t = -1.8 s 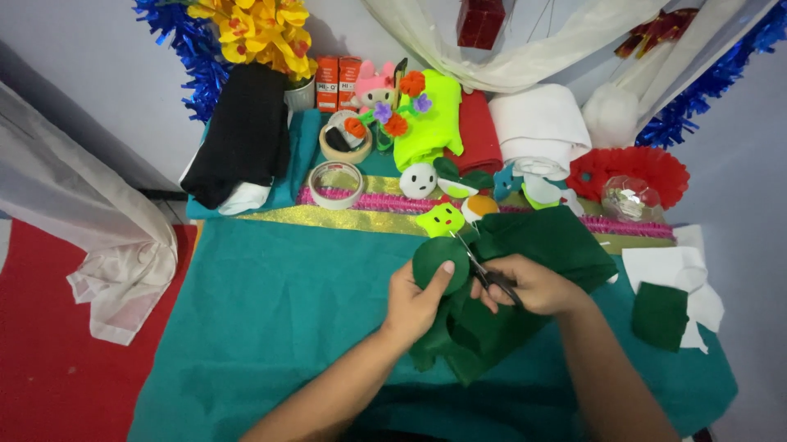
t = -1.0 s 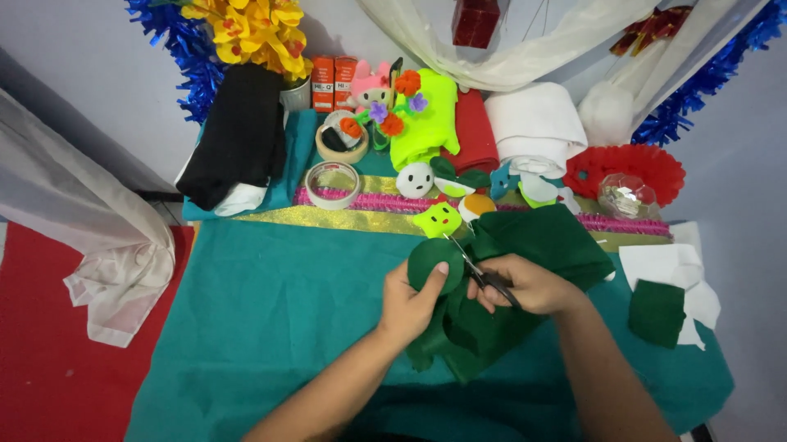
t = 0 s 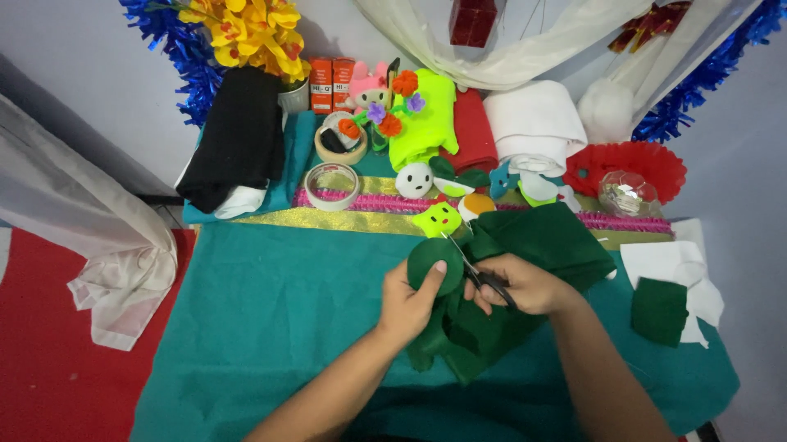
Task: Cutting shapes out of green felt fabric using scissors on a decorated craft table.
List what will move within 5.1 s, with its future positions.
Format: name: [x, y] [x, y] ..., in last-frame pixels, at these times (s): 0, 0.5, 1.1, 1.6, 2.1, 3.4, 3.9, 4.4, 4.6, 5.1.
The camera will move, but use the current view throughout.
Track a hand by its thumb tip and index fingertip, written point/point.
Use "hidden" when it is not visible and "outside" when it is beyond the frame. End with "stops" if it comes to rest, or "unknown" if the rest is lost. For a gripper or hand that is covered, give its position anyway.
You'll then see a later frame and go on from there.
black-handled scissors: [475, 270] [474, 269] [475, 267] [472, 268] [471, 266] [436, 259] [430, 274] [430, 274] [430, 274] [430, 281]
green felt circle: [435, 265] [436, 264] [432, 261] [435, 263] [435, 262] [468, 174] [550, 181] [549, 184] [506, 180] [465, 171]
left hand: [441, 266]/[445, 275] [440, 263]/[446, 271] [437, 257]/[446, 269] [439, 259]/[444, 273] [436, 262]/[445, 270] [444, 171]/[450, 189] [538, 172]/[536, 191] [545, 179]/[540, 202] [510, 177]/[510, 196] [474, 184]/[482, 166]
right hand: [469, 287]/[472, 303] [467, 291]/[478, 307] [470, 289]/[479, 303] [467, 283]/[472, 303] [466, 283]/[467, 299] [447, 277]/[455, 270] unknown

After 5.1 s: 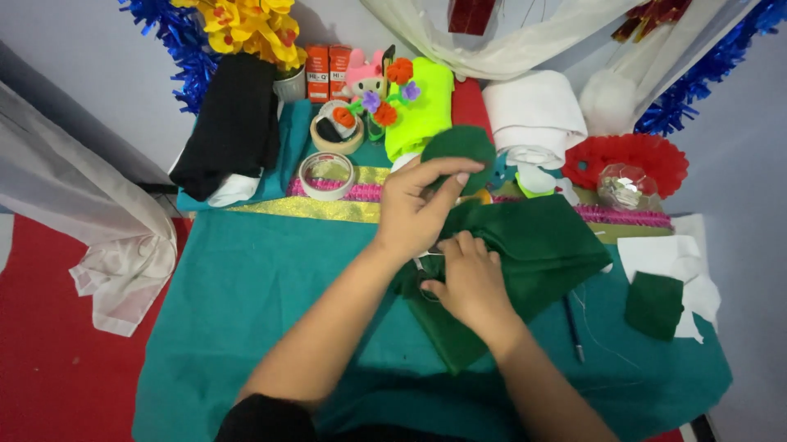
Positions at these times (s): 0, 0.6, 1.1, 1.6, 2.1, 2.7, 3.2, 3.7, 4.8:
black-handled scissors: [424, 271] [449, 262] [505, 254] [502, 258] [498, 262] [504, 292] stops
green felt circle: [459, 158] [424, 163] [473, 213] [475, 221] [471, 221] [466, 213] [491, 229] [499, 236] [502, 251]
large dark green felt sheet: [507, 268] [490, 262] [495, 274] stops
left hand: [468, 172]/[476, 153] [435, 164]/[429, 144] [488, 223]/[487, 199] [492, 230]/[495, 206] [492, 227]/[493, 203] [481, 211]/[480, 194] [498, 234]/[514, 235] [508, 238]/[503, 206] [522, 259]/[508, 245]
right hand: [428, 284]/[440, 250] [465, 289]/[469, 257] [492, 260]/[491, 263] [489, 264]/[487, 270] [485, 268]/[485, 273] [518, 325]/[517, 276] [525, 252]/[530, 243] [536, 253]/[539, 249] [533, 251]/[539, 250]

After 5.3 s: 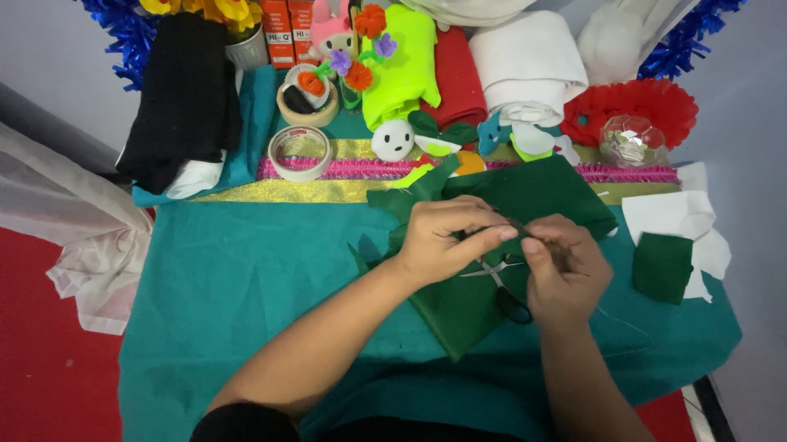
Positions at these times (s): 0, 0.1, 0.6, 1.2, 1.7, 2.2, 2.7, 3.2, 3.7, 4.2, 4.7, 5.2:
black-handled scissors: [500, 279] [500, 279] [500, 279] [500, 279] [500, 279] [500, 279] [500, 279] [497, 283] [539, 266] [496, 269] [495, 261] [486, 241]
green felt circle: [498, 228] [494, 228] [499, 231] [492, 218] [486, 215] [471, 202] [453, 181] [434, 192] [446, 189] [449, 195] [448, 191] [438, 178]
left hand: [520, 230]/[516, 226] [517, 228]/[513, 230] [514, 230]/[509, 233] [505, 216]/[503, 211] [496, 207]/[500, 209] [488, 195]/[486, 187] [458, 173]/[465, 163] [443, 187]/[451, 181] [467, 186]/[470, 176] [478, 201]/[469, 178] [483, 197]/[472, 169] [469, 177]/[443, 127]
right hand: [523, 237]/[536, 231] [519, 239]/[536, 223] [518, 232]/[528, 231] [516, 228]/[524, 222] [514, 230]/[525, 222] [518, 234]/[529, 223] [505, 305]/[526, 252] [514, 305]/[520, 277] [529, 293]/[545, 262] [485, 292]/[492, 267] [478, 274]/[481, 270] [478, 242]/[477, 248]

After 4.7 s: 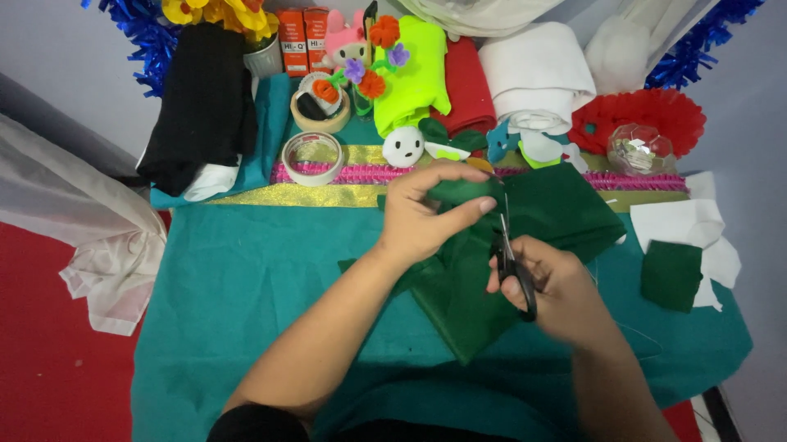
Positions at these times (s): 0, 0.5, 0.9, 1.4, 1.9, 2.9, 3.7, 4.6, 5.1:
black-handled scissors: [510, 262] [503, 241] [504, 239] [503, 233] [502, 233] [512, 234] [508, 219] [505, 227] [505, 232]
green felt circle: [460, 196] [450, 183] [451, 182] [450, 182] [450, 184] [455, 184] stops
left hand: [494, 203]/[484, 175] [481, 183]/[456, 135] [477, 185]/[431, 115] [479, 189]/[440, 117] [482, 192]/[448, 118] [473, 175]/[462, 151] [480, 189]/[470, 152] [479, 192]/[465, 152] [485, 192]/[473, 160]
right hand: [488, 278]/[491, 274] [489, 247]/[487, 252] [485, 255]/[494, 254] [484, 252]/[499, 240] [486, 256]/[498, 240] [493, 255]/[519, 228] [494, 245]/[527, 221] [490, 256]/[527, 226] [491, 257]/[520, 245]

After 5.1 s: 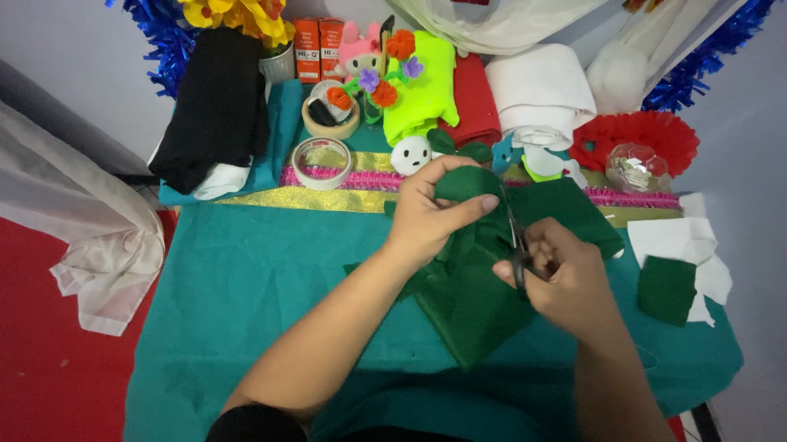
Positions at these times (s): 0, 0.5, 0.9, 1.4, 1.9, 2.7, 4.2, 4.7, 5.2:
black-handled scissors: [516, 239] [507, 246] [490, 252] [489, 253] [491, 252] [537, 246] [489, 234] [485, 240] [467, 251]
green felt circle: [467, 190] [466, 191] [448, 193] [450, 200] [455, 201] [487, 249] [435, 162] stops
large dark green felt sheet: [494, 264] [489, 267] [489, 268] [489, 269] [491, 270] [492, 286] [497, 265] [497, 266] [499, 259]
left hand: [495, 201]/[484, 170] [502, 203]/[488, 210] [458, 183]/[466, 206] [446, 186]/[452, 219] [428, 183]/[455, 220] [497, 251]/[494, 243] [428, 151]/[427, 138] [442, 175]/[423, 143] [448, 182]/[422, 138]
right hand: [496, 265]/[524, 254] [487, 267]/[493, 259] [469, 261]/[494, 245] [469, 262]/[492, 248] [471, 262]/[493, 249] [501, 254]/[531, 233] [460, 253]/[473, 238] [457, 256]/[472, 243] [441, 265]/[464, 245]

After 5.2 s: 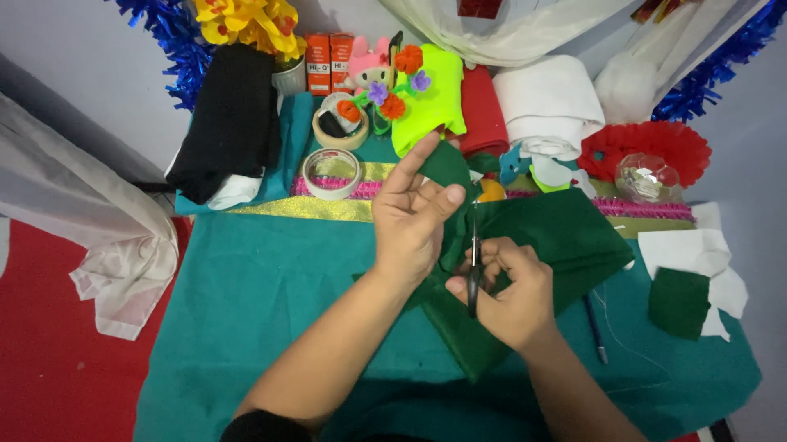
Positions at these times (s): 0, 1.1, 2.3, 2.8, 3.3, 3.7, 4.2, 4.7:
black-handled scissors: [475, 262] [484, 262] [484, 255] [486, 252] [489, 262] [493, 265] stops
green felt circle: [445, 171] [455, 182] [462, 185] [465, 187] stops
left hand: [455, 193]/[429, 150] [470, 204]/[447, 158] [471, 206]/[446, 163] [471, 209]/[445, 166] [478, 214]/[451, 169] stops
right hand: [448, 276]/[472, 255] [456, 281]/[493, 267] [454, 268]/[496, 258] [457, 268]/[498, 261] [460, 273]/[491, 263] [466, 275]/[486, 265] [472, 274]/[495, 269] [472, 274]/[498, 270]

